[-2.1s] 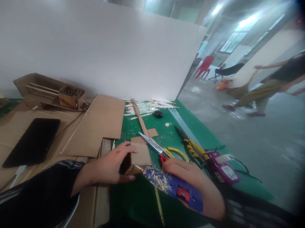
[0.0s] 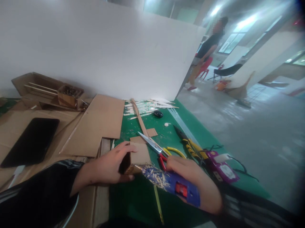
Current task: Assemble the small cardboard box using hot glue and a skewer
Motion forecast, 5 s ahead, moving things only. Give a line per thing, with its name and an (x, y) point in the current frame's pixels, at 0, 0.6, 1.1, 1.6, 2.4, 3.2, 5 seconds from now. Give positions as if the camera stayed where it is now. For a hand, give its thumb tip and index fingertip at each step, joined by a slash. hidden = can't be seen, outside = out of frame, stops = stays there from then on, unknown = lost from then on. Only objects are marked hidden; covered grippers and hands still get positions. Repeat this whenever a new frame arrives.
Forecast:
blue hot glue gun: (170, 182) (174, 182) (177, 183) (179, 183) (183, 183) (187, 183) (187, 164)
right hand: (167, 182)/(170, 180) (172, 183)/(176, 180) (173, 184)/(180, 181) (175, 178)/(182, 181) (179, 180)/(182, 179) (183, 178)/(186, 181) (177, 166)/(177, 169)

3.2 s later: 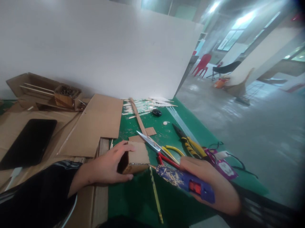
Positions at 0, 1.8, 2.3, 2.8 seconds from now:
blue hot glue gun: (184, 181) (184, 162) (184, 165) (191, 158)
right hand: (180, 176)/(183, 179) (175, 164)/(174, 167) (174, 167)/(174, 166) (181, 164)/(178, 159)

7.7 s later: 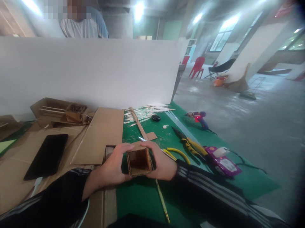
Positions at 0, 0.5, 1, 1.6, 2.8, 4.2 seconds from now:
small cardboard box: (139, 160) (137, 156) (144, 151) (145, 147) (141, 158) (134, 153)
left hand: (135, 174)/(134, 148) (134, 173)/(131, 144) (130, 161)/(134, 156) (131, 158)/(135, 154) (137, 177)/(135, 145) (133, 165)/(129, 140)
right hand: (144, 174)/(142, 144) (142, 172)/(143, 137) (149, 155)/(151, 132) (149, 158)/(157, 129) (140, 171)/(142, 141) (153, 148)/(153, 139)

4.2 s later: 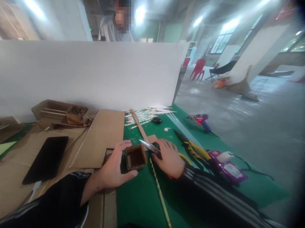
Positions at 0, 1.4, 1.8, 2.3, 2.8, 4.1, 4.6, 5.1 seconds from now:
small cardboard box: (135, 158) (138, 161) (139, 161) (140, 165) stops
wooden skewer: hidden hidden hidden (156, 148) (161, 140) (170, 138) (165, 133) (158, 135)
left hand: (134, 171)/(130, 144) (135, 175)/(133, 148) (136, 175)/(134, 149) (136, 182)/(136, 152) (136, 182)/(136, 151) stops
right hand: (155, 153)/(154, 143) (154, 153)/(153, 147) (155, 151)/(154, 149) (156, 149)/(155, 151) (164, 143)/(160, 141) (168, 136)/(168, 137) (163, 139)/(161, 141) (162, 140)/(159, 140)

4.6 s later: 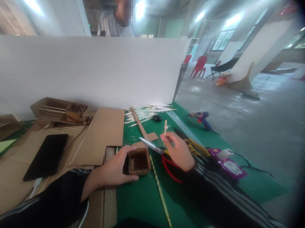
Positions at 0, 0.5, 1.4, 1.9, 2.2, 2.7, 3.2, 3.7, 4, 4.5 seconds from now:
wooden skewer: (165, 130) (158, 133) (151, 147) (169, 132) (181, 132) (171, 138) (165, 131) (148, 128) stops
left hand: (135, 177)/(136, 148) (135, 176)/(135, 150) (134, 175)/(136, 150) (134, 175)/(135, 150) (136, 181)/(137, 151) (137, 188)/(139, 154) (135, 188)/(138, 153) (136, 186)/(139, 156) stops
right hand: (163, 136)/(161, 138) (162, 137)/(159, 137) (154, 148)/(151, 150) (167, 137)/(164, 135) (179, 134)/(173, 135) (169, 140)/(163, 142) (161, 133)/(157, 137) (145, 127)/(147, 133) stops

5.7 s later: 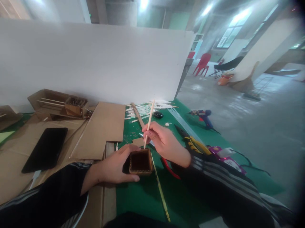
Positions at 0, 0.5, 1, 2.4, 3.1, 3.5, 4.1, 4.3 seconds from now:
wooden skewer: (149, 125) (152, 128) (151, 126) (151, 130) (151, 131) (152, 132) (149, 133) (150, 134)
right hand: (146, 131)/(145, 136) (146, 135)/(147, 140) (144, 133)/(147, 138) (139, 141)/(143, 144) (142, 136)/(146, 139) (140, 138)/(151, 141) (141, 135)/(149, 138) (140, 136)/(151, 138)

